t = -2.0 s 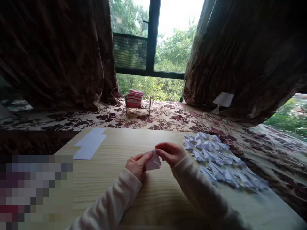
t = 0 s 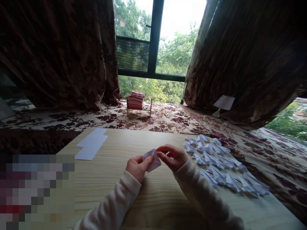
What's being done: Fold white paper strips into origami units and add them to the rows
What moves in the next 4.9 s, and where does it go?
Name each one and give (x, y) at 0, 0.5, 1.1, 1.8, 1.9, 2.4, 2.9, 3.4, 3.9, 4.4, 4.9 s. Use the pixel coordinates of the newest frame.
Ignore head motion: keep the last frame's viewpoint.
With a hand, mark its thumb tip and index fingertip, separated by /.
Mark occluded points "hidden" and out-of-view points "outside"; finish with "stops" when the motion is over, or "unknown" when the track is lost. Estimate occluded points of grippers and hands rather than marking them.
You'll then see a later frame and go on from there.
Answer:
white folded origami paper: (152, 160) (153, 162) (150, 162) (148, 160) (148, 160) (149, 158) (145, 156) (146, 159) (148, 159) (150, 161) (151, 162)
left hand: (155, 156)/(154, 156) (156, 159)/(155, 159) (153, 161)/(153, 163) (154, 155)/(153, 156) (154, 155)/(154, 157) (153, 154)/(153, 154) (150, 153)/(149, 154) (151, 156)/(151, 154) (149, 157)/(152, 157) (152, 159)/(154, 164) (155, 160)/(155, 166)
right hand: (157, 152)/(156, 151) (158, 156)/(157, 156) (156, 158)/(154, 162) (158, 152)/(155, 155) (156, 154)/(156, 159) (156, 153)/(157, 159) (157, 156)/(154, 145) (156, 160)/(150, 153) (155, 157)/(150, 156) (156, 157)/(154, 158) (157, 157)/(155, 158)

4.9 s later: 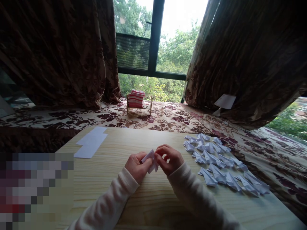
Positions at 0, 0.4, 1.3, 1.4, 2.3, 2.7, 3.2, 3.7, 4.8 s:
white folded origami paper: (151, 160) (150, 161) (150, 161) (150, 162) (150, 161) (150, 161) (148, 155) (150, 155) (152, 154)
left hand: (155, 159)/(155, 165) (157, 158)/(155, 164) (157, 159)/(154, 164) (156, 158)/(155, 163) (154, 159)/(154, 163) (155, 158)/(156, 165) (151, 152)/(150, 151) (152, 154)/(154, 154) (152, 152)/(153, 151)

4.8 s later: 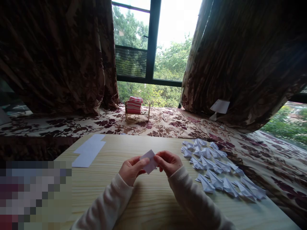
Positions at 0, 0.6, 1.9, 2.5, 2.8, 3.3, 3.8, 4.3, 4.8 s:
white folded origami paper: (149, 162) (146, 165) (149, 167) (150, 168) (150, 168) (150, 163) (148, 160) (148, 167) (149, 171)
left hand: (150, 160)/(151, 159) (146, 158)/(147, 159) (150, 161)/(151, 165) (152, 164)/(153, 166) (153, 166)/(154, 166) (149, 160)/(152, 162) (148, 159)/(149, 159) (152, 166)/(153, 167) (152, 168)/(153, 170)
right hand: (154, 157)/(154, 159) (155, 167)/(148, 157) (153, 162)/(152, 163) (154, 162)/(152, 162) (153, 161)/(153, 159) (154, 157)/(154, 161) (152, 159)/(155, 164) (156, 164)/(153, 162) (153, 165)/(153, 168)

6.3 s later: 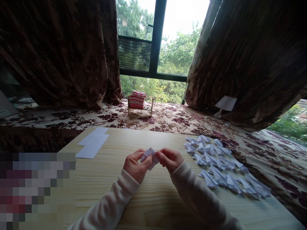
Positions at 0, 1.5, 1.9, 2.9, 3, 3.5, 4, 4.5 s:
white folded origami paper: (150, 158) (158, 159) (152, 160) (149, 158) (149, 158) (149, 158) stops
right hand: (156, 152)/(156, 159) (161, 152)/(162, 158) (160, 151)/(158, 158) (157, 159)/(155, 159) (157, 158)/(155, 160) (157, 158)/(154, 161) (155, 154)/(155, 160) (155, 155)/(158, 161)

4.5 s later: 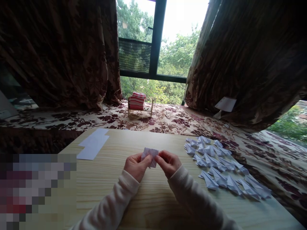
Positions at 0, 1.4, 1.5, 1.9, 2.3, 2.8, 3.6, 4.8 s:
white folded origami paper: (150, 157) (149, 161) (149, 162) (151, 164) (152, 165) (151, 164) (155, 164) (155, 151)
left hand: (154, 156)/(155, 156) (154, 157)/(154, 160) (154, 158)/(154, 161) (154, 161)/(154, 166) (158, 162)/(157, 167) (157, 162)/(156, 167) (156, 155)/(157, 157) (148, 147)/(153, 157)
right hand: (155, 156)/(158, 162) (157, 158)/(154, 159) (157, 159)/(154, 159) (156, 159)/(154, 160) (157, 159)/(156, 161) (156, 159)/(157, 162) (158, 154)/(159, 159) (163, 154)/(158, 154)

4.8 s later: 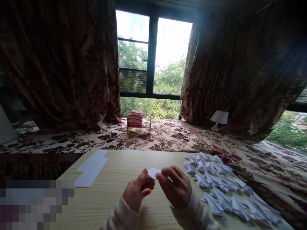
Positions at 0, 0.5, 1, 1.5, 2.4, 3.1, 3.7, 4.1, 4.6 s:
white folded origami paper: (153, 174) (150, 173) (149, 171) (150, 172) (149, 170) (154, 173) (152, 180) (150, 184) (149, 185)
left hand: (146, 170)/(153, 180) (148, 174)/(148, 182) (150, 176)/(149, 187) (152, 178)/(153, 186) (152, 178)/(153, 178) (152, 181)/(151, 182) (151, 178)/(152, 176) (150, 177)/(153, 176) (147, 175)/(151, 180)
right hand: (161, 177)/(156, 177) (155, 183)/(150, 183) (154, 182)/(152, 184) (155, 180)/(154, 182) (153, 178)/(152, 182) (154, 179)/(151, 180) (157, 178)/(156, 175) (157, 180)/(150, 177) (154, 183)/(148, 182)

